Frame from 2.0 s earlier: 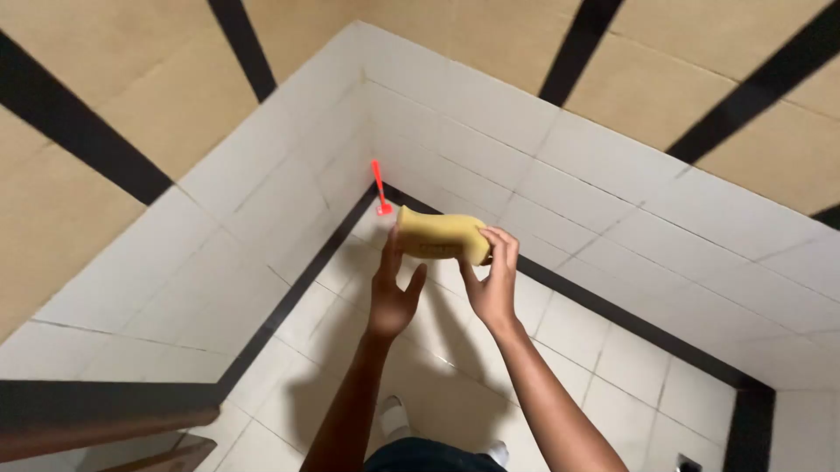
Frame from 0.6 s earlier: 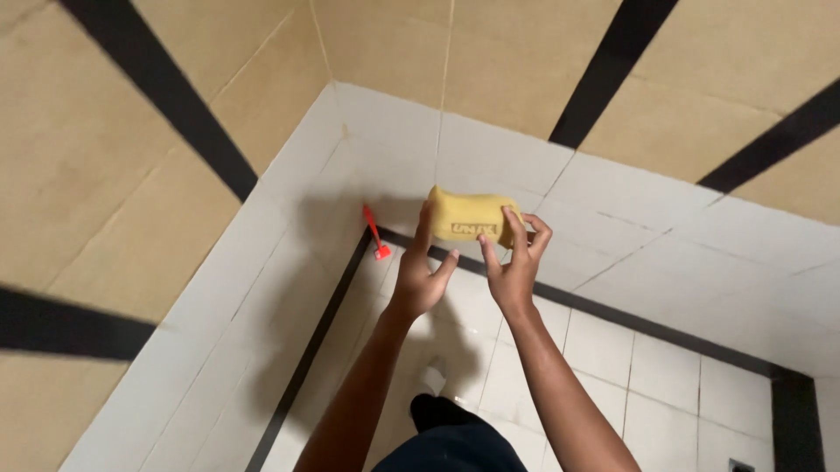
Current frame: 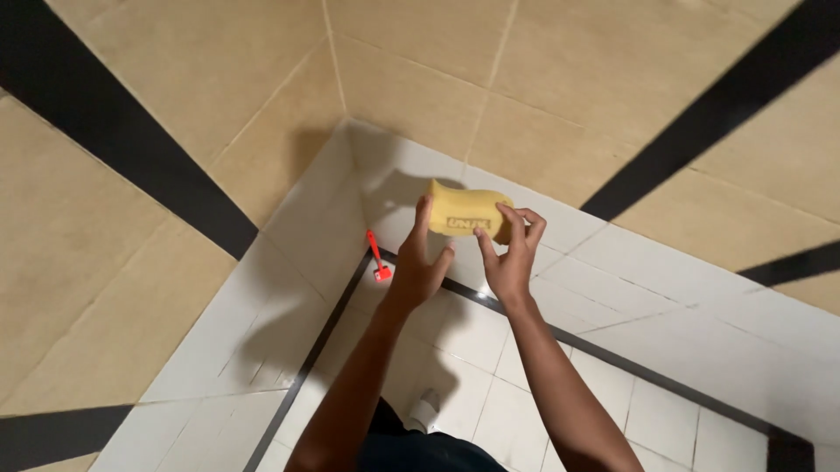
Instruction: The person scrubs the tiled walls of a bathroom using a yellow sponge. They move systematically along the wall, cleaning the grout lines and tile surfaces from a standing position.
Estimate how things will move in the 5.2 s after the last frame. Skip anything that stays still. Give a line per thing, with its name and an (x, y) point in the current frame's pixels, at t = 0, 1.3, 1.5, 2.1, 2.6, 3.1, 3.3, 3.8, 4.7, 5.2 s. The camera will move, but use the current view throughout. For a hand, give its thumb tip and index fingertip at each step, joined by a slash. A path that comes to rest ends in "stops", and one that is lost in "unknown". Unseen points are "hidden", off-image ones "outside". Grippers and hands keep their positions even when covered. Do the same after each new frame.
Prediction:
yellow sponge: (469, 212) (444, 157) (436, 142) (369, 37) (361, 103) (373, 92) (377, 51) (404, 133) (411, 134) (413, 130)
left hand: (449, 246)/(424, 197) (438, 187)/(424, 147) (425, 170)/(409, 123) (369, 73)/(337, 20) (356, 125)/(337, 89) (363, 109)/(350, 81) (367, 79)/(344, 34) (389, 157)/(384, 120) (391, 163)/(385, 122) (390, 154)/(383, 113)
right hand: (477, 230)/(499, 204) (456, 171)/(460, 153) (447, 159)/(455, 140) (383, 61)/(390, 37) (376, 119)/(376, 104) (389, 107)/(393, 86) (396, 73)/(405, 49) (419, 151)/(422, 132) (423, 150)/(445, 125) (423, 151)/(447, 146)

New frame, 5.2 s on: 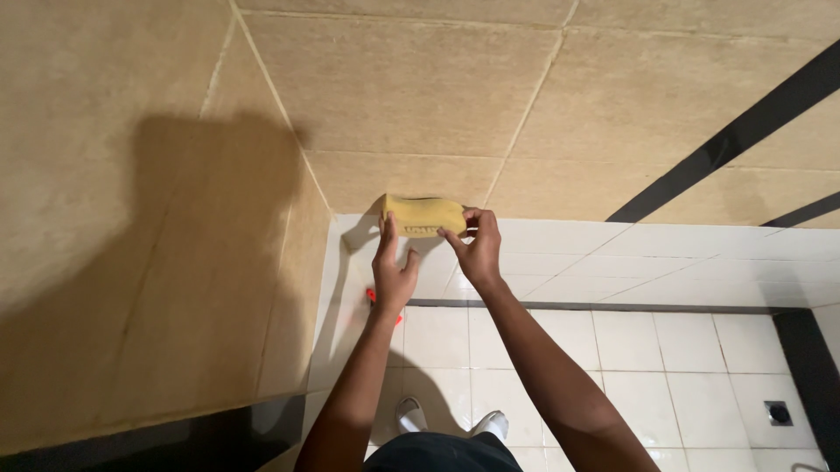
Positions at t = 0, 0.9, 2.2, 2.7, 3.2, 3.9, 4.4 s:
yellow sponge: (425, 215) (425, 217) (424, 197) (427, 159) (443, 220) (456, 140) (453, 213)
left hand: (411, 250)/(390, 211) (407, 244)/(392, 211) (417, 235)/(391, 194) (419, 200)/(392, 158) (431, 248)/(421, 218) (440, 183)/(414, 133) (435, 236)/(430, 215)
right hand: (442, 229)/(466, 216) (444, 228)/(454, 207) (448, 208)/(455, 187) (452, 174)/(462, 150) (465, 231)/(474, 214) (484, 158)/(499, 132) (478, 223)/(481, 209)

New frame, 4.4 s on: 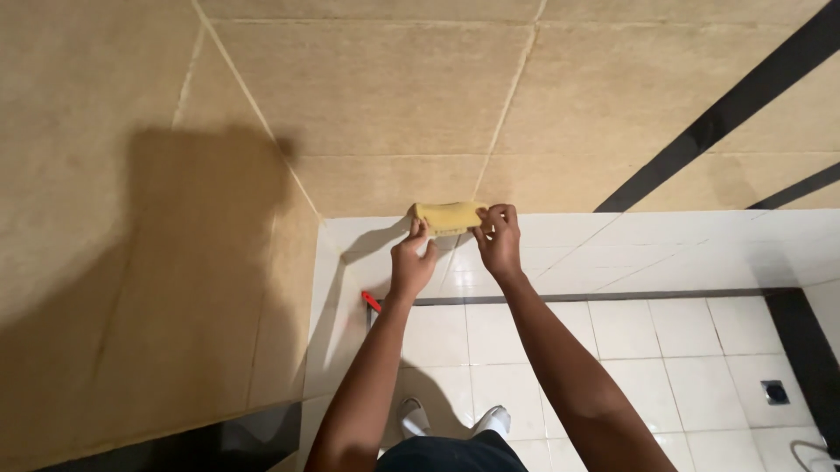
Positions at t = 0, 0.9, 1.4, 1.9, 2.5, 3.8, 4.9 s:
yellow sponge: (449, 218) (484, 169) (499, 219) (576, 137) (527, 213) (585, 220) (614, 215)
left hand: (431, 242)/(425, 221) (468, 215)/(449, 169) (492, 249)/(471, 217) (564, 180)/(540, 124) (517, 243)/(505, 209) (577, 255)/(556, 219) (600, 255)/(584, 214)
right hand: (475, 226)/(477, 212) (511, 184)/(520, 161) (526, 226)/(529, 211) (601, 151)/(621, 126) (551, 217)/(556, 210) (616, 228)/(619, 212) (641, 225)/(646, 209)

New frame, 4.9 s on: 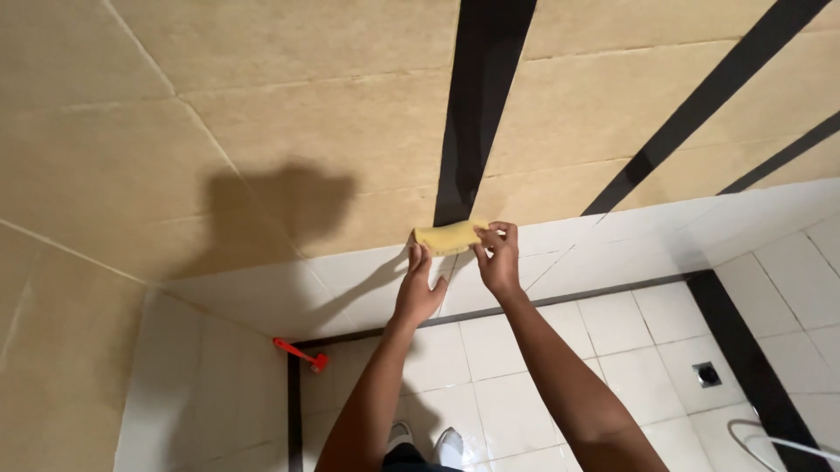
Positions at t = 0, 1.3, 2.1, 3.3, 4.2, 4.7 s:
yellow sponge: (450, 237) (490, 228) (591, 151) (553, 272) (515, 303) (517, 265)
left hand: (444, 279)/(423, 240) (494, 268)/(471, 224) (587, 195)/(570, 152) (533, 314)/(508, 270) (496, 349)/(467, 304) (508, 301)/(468, 267)
right hand: (476, 244)/(476, 228) (499, 240)/(521, 214) (597, 169)/(624, 137) (572, 283)/(582, 258) (537, 313)/(547, 286) (538, 276)/(546, 245)

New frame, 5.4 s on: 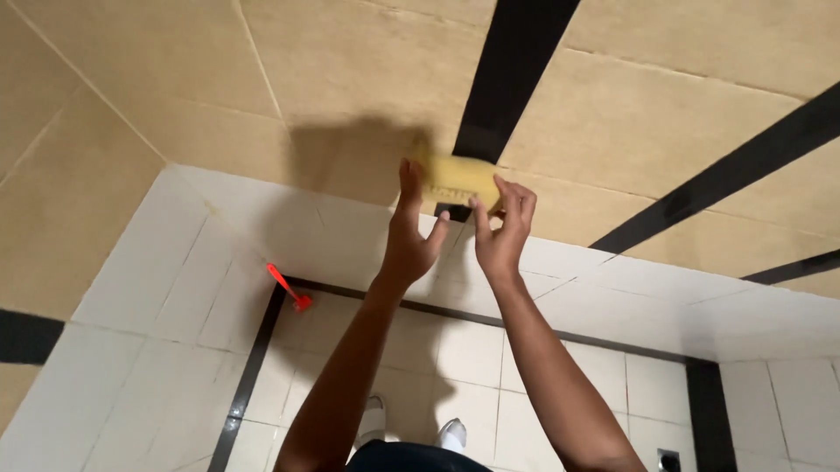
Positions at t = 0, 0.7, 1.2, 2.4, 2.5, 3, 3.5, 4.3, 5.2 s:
yellow sponge: (458, 181) (438, 224) (497, 157) (580, 190) (585, 188) (554, 246) (640, 219) (619, 261) (700, 242)
left hand: (443, 215)/(413, 165) (436, 257)/(406, 213) (480, 210)/(454, 146) (560, 235)/(542, 182) (568, 236)/(547, 185) (545, 276)/(527, 236) (626, 262)/(603, 209) (606, 286)/(590, 253) (680, 285)/(673, 239)
right hand: (476, 200)/(494, 175) (458, 239)/(466, 223) (526, 174)/(550, 149) (600, 206)/(623, 184) (605, 209)/(628, 187) (573, 262)/(582, 245) (661, 229)/(677, 215) (638, 273)/(648, 259) (721, 259)/(734, 247)

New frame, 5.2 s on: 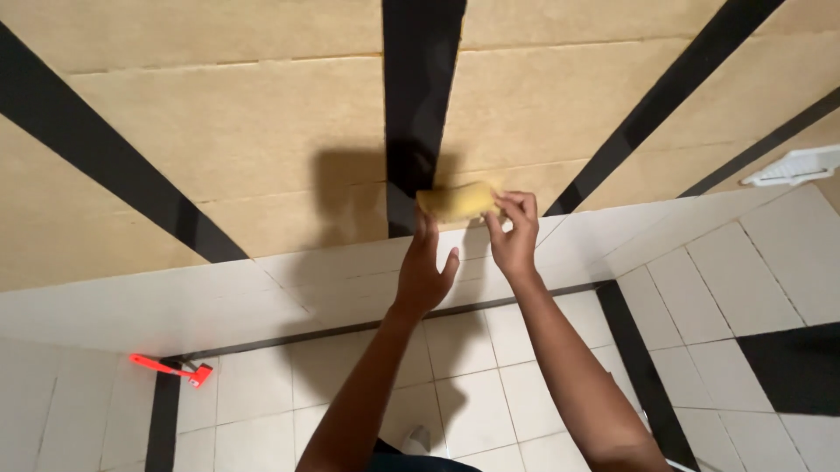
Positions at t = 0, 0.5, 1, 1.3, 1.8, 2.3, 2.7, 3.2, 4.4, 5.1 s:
yellow sponge: (459, 203) (453, 235) (476, 184) (472, 192) (477, 222) (493, 215) (504, 197) (498, 211) (532, 183) (553, 209)
left hand: (456, 252)/(430, 210) (448, 275)/(426, 240) (465, 245)/(439, 186) (458, 249)/(437, 197) (470, 266)/(450, 226) (487, 254)/(465, 218) (505, 238)/(469, 199) (493, 252)/(476, 215) (532, 225)/(493, 186) (559, 242)/(518, 214)
right hand: (488, 212)/(491, 197) (478, 240)/(482, 223) (505, 194)/(517, 171) (499, 201)/(508, 179) (501, 230)/(508, 215) (519, 217)/(532, 204) (534, 203)/(542, 180) (520, 223)/(524, 207) (565, 190)/(573, 173) (575, 213)/(582, 199)

